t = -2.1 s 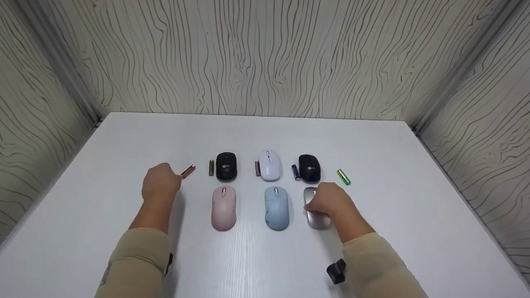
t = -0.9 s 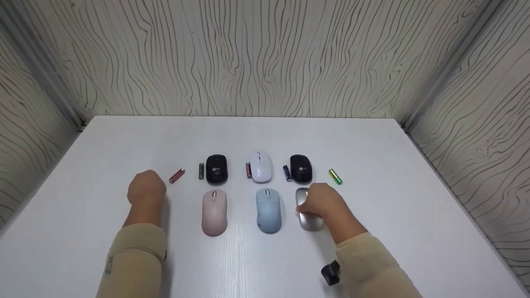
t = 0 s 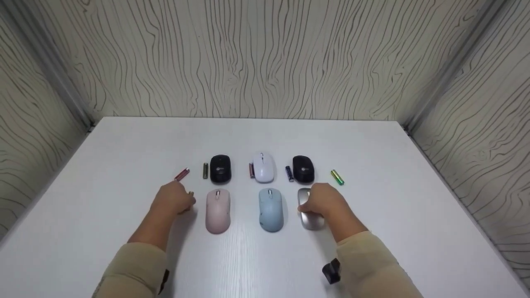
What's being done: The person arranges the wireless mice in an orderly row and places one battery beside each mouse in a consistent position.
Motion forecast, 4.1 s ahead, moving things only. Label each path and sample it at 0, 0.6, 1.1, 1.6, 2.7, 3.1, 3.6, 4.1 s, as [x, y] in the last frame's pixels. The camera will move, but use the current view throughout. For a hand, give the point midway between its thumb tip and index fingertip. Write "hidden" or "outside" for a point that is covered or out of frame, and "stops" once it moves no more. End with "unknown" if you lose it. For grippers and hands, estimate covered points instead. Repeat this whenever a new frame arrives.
gold battery: [191, 195] [200, 205] [204, 207] stops
left hand: [196, 209] [205, 219] [207, 220] [206, 221] [202, 216] [193, 199] [181, 184] [185, 182]

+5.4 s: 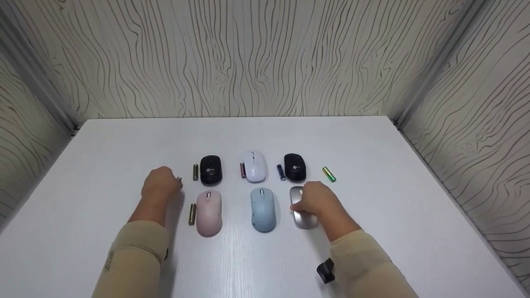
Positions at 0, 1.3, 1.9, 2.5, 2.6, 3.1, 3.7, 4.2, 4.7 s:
red battery: [178, 180] [222, 185] [244, 198] [246, 201] [246, 202] [247, 204] [246, 205] stops
left hand: [182, 190] [227, 200] [249, 210] [250, 214] [250, 214] [251, 215] stops
right hand: [304, 211] [305, 211] [305, 211] [305, 211] [305, 210] [305, 211] [304, 212] [305, 212] [318, 204]

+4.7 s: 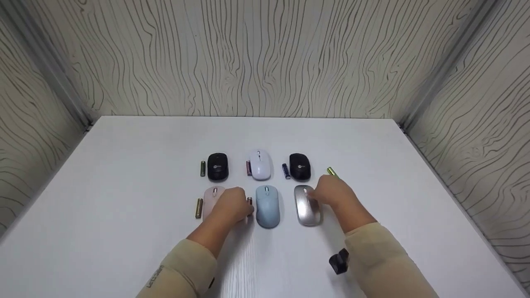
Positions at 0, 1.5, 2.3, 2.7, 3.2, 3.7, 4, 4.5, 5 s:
green and yellow battery: [332, 172] [332, 172] [331, 171] [328, 173] [326, 171] [311, 172] [303, 177] [291, 187] hidden
left hand: [254, 215] [222, 207] stops
right hand: [321, 202] [344, 181] [342, 181] [340, 182] [333, 183] [320, 183] [313, 188] [300, 199] [293, 208]

